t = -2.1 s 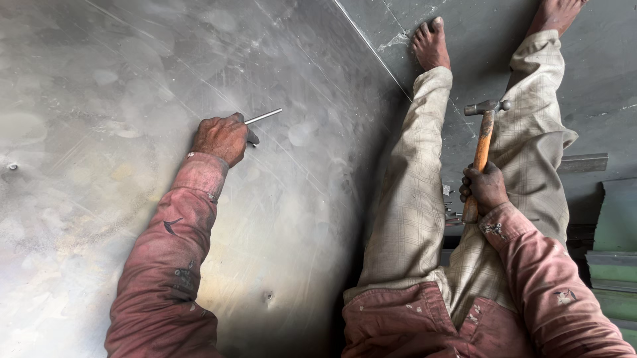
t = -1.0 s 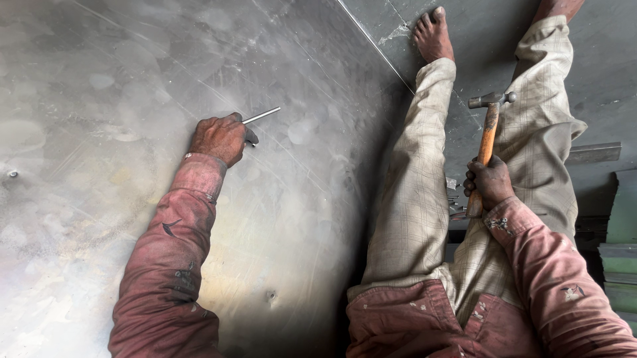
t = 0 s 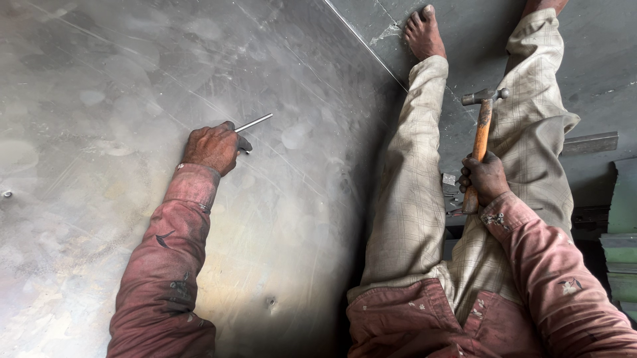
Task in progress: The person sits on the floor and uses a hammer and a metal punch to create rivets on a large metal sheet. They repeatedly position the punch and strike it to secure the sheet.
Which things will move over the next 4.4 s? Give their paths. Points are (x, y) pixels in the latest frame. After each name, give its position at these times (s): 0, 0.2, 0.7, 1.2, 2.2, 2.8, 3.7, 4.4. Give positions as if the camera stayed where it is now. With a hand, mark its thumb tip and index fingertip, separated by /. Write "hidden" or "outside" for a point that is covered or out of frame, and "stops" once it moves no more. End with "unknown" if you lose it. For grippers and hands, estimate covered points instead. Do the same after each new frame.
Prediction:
ball-peen hammer with orange wooden handle: (482, 137) (483, 136) (482, 136) (483, 138) (484, 138) (483, 138) (499, 135) (437, 133)
right hand: (464, 157)/(467, 157) (464, 157)/(468, 157) (465, 157)/(468, 158) (465, 158)/(468, 157) (466, 158)/(468, 158) (466, 158)/(468, 158) (481, 158)/(486, 157) (432, 180)/(438, 170)

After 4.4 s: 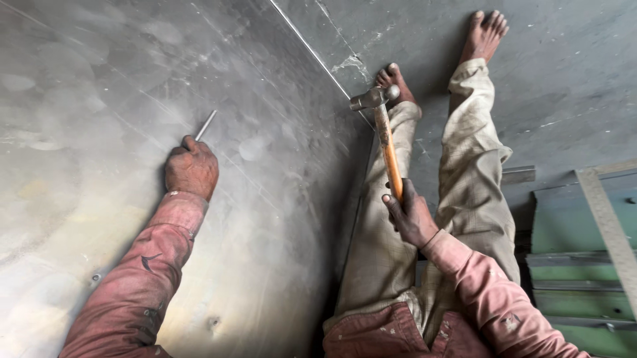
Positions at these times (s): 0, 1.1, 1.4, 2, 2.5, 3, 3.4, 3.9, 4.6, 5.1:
ball-peen hammer with orange wooden handle: (389, 154) (312, 182) (280, 179) (292, 160) (470, 180) (326, 187) (299, 180) (400, 183) (425, 225) (373, 212)
thin steel punch: (201, 132) (201, 128) (155, 89) (159, 86) (161, 84) (162, 84) (165, 79) (279, 176) (278, 186) (289, 193)
left hand: (198, 164)/(190, 153) (197, 154)/(187, 143) (172, 131)/(148, 115) (175, 132)/(150, 110) (174, 131)/(150, 108) (173, 130)/(155, 111) (163, 101)/(150, 84) (289, 189)/(281, 181) (286, 198)/(280, 199) (284, 202)/(287, 197)
right hand: (384, 197)/(390, 188) (324, 228)/(337, 220) (290, 223)/(301, 212) (307, 214)/(314, 210) (363, 190)/(368, 183) (295, 223)/(300, 212) (284, 224)/(288, 212) (404, 220)/(410, 216) (425, 264)/(427, 257) (387, 262)/(389, 257)

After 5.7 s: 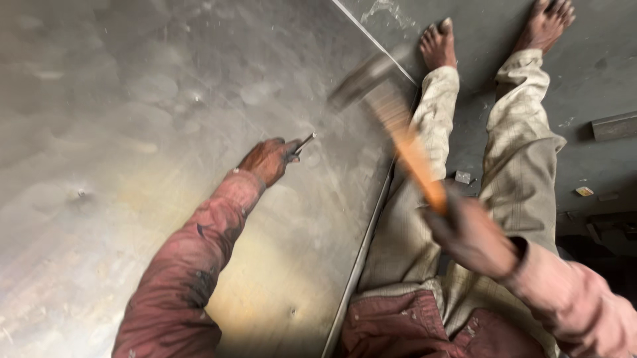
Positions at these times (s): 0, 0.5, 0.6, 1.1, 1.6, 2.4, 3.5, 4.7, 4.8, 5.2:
ball-peen hammer with orange wooden handle: (408, 147) (449, 149) (472, 148) (468, 163) (478, 164) (528, 136) (504, 137) (460, 151) (443, 147) (441, 162)
thin steel punch: (301, 145) (296, 136) (292, 138) (287, 138) (275, 153) (266, 129) (268, 142) (285, 143) (287, 142) (300, 136)
left hand: (296, 154)/(302, 146) (298, 148)/(295, 138) (295, 149)/(290, 141) (291, 157)/(292, 147) (287, 151)/(290, 148) (259, 166)/(262, 158) (257, 170)/(274, 163) (272, 162)/(271, 159) (274, 161)/(274, 158) (283, 159)/(283, 155)
right hand: (422, 216)/(422, 211) (447, 208)/(451, 190) (461, 206)/(465, 195) (457, 201)/(461, 202) (462, 193)/(464, 197) (507, 129)/(519, 113) (480, 136)/(483, 142) (443, 175)/(444, 178) (434, 181)/(435, 176) (434, 198)/(437, 192)

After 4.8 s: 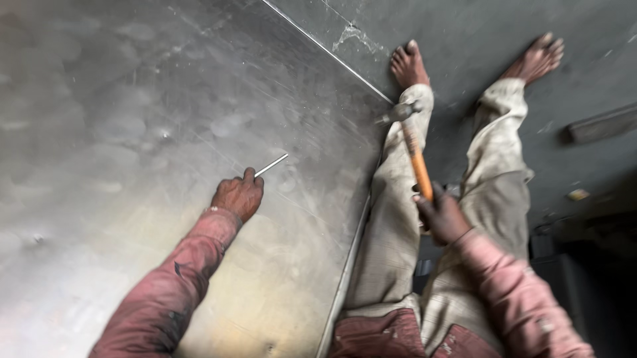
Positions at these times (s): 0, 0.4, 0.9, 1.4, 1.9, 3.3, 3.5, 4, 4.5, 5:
ball-peen hammer with orange wooden handle: (417, 161) (418, 177) (404, 195) (335, 207) (481, 222) (330, 206) (436, 191) (485, 235) (453, 243) (467, 223)
thin steel punch: (265, 169) (277, 162) (274, 159) (225, 128) (229, 125) (240, 119) (285, 130) (323, 197) (323, 199) (342, 211)
left hand: (252, 189)/(252, 186) (262, 186)/(262, 182) (262, 179)/(261, 180) (237, 167)/(218, 148) (241, 168)/(227, 149) (249, 155)/(246, 128) (295, 149)/(295, 150) (331, 207)/(328, 207) (331, 209)/(326, 211) (340, 222)/(339, 215)
right hand: (412, 196)/(414, 191) (414, 214)/(418, 207) (408, 235)/(411, 227) (351, 251)/(357, 240) (362, 240)/(364, 240) (350, 242)/(350, 238) (435, 240)/(438, 240) (474, 279)/(477, 278) (457, 293)/(463, 286) (477, 286)/(481, 300)

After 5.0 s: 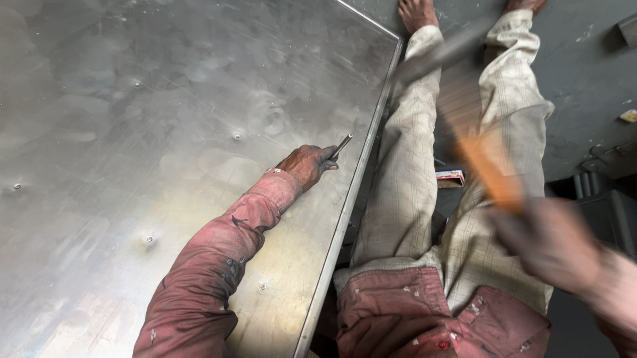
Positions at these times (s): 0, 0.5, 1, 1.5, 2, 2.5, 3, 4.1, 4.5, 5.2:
ball-peen hammer with orange wooden handle: (478, 144) (596, 221) (555, 134) (487, 158) (493, 155) (495, 153) (491, 153) (491, 153) (505, 149) (497, 152)
thin steel punch: (337, 151) (336, 152) (332, 155) (339, 157) (325, 135) (309, 154) (309, 147) (314, 156) (322, 153) (319, 149)
left hand: (335, 162)/(335, 157) (335, 167)/(333, 160) (334, 164)/(329, 157) (316, 164)/(331, 157) (323, 163)/(319, 164) (325, 162)/(321, 160) (299, 174)/(307, 167) (304, 180)/(311, 179) (311, 171)/(310, 169) (309, 169)/(308, 167)
right hand: (491, 213)/(498, 228) (520, 219)/(526, 216) (525, 197)/(531, 192) (475, 194)/(477, 187) (476, 182)/(477, 177) (476, 179)/(479, 176) (474, 177)/(474, 175) (474, 178)/(475, 173) (487, 174)/(489, 172) (486, 186)/(488, 183)

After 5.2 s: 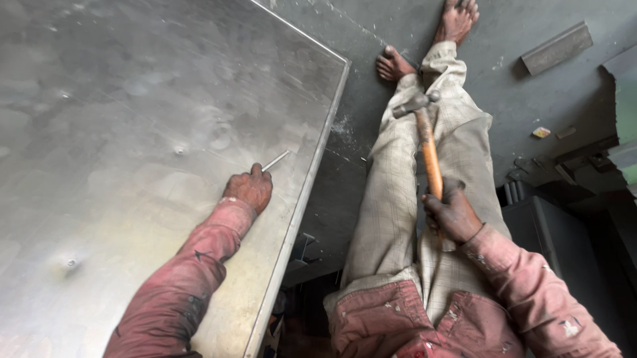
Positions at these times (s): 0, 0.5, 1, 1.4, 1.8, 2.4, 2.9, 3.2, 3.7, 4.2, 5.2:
ball-peen hammer with orange wooden handle: (431, 164) (424, 165) (414, 170) (384, 174) (318, 201) (327, 198) (392, 192) (316, 217) (377, 184) (390, 158) outside
thin steel punch: (270, 164) (267, 164) (267, 164) (242, 140) (225, 126) (225, 125) (226, 124) (225, 122) (228, 120) (253, 127) outside
left hand: (260, 184)/(259, 182) (255, 185)/(254, 182) (254, 184)/(254, 181) (240, 155)/(234, 152) (226, 148)/(222, 142) (227, 148)/(223, 143) (228, 141)/(224, 130) (229, 142)/(227, 135) (229, 140)/(227, 133) (245, 146)/(251, 124) outside
right hand: (424, 196)/(426, 192) (412, 200)/(415, 192) (403, 205)/(408, 200) (388, 218)/(391, 207) (340, 242)/(342, 223) (365, 244)/(366, 225) (406, 239)/(406, 220) (344, 259)/(342, 242) (404, 238)/(401, 223) (410, 216)/(408, 205) (236, 7)/outside

